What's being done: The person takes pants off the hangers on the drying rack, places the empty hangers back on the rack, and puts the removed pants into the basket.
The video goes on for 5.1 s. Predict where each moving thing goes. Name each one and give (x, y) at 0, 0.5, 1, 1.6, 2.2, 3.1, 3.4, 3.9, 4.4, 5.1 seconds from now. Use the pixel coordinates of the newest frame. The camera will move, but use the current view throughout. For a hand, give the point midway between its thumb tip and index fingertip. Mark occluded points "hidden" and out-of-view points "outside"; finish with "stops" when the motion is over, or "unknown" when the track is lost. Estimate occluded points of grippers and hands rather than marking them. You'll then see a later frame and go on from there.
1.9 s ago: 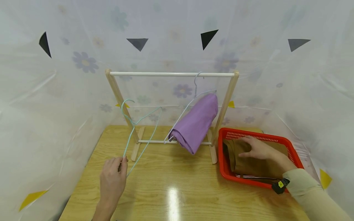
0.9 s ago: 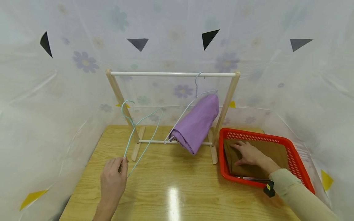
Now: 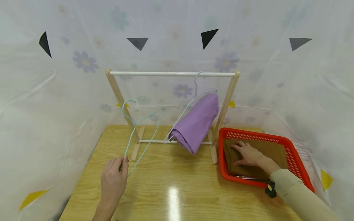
right hand: (234, 156) (248, 153) (260, 154) (262, 159) (260, 161) (265, 162) (269, 166) (270, 170) stops

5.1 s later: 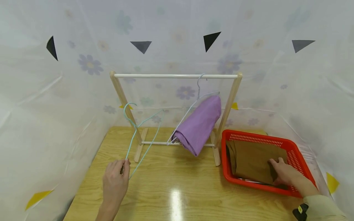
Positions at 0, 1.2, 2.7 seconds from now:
right hand: (273, 173) (257, 141) (237, 114)

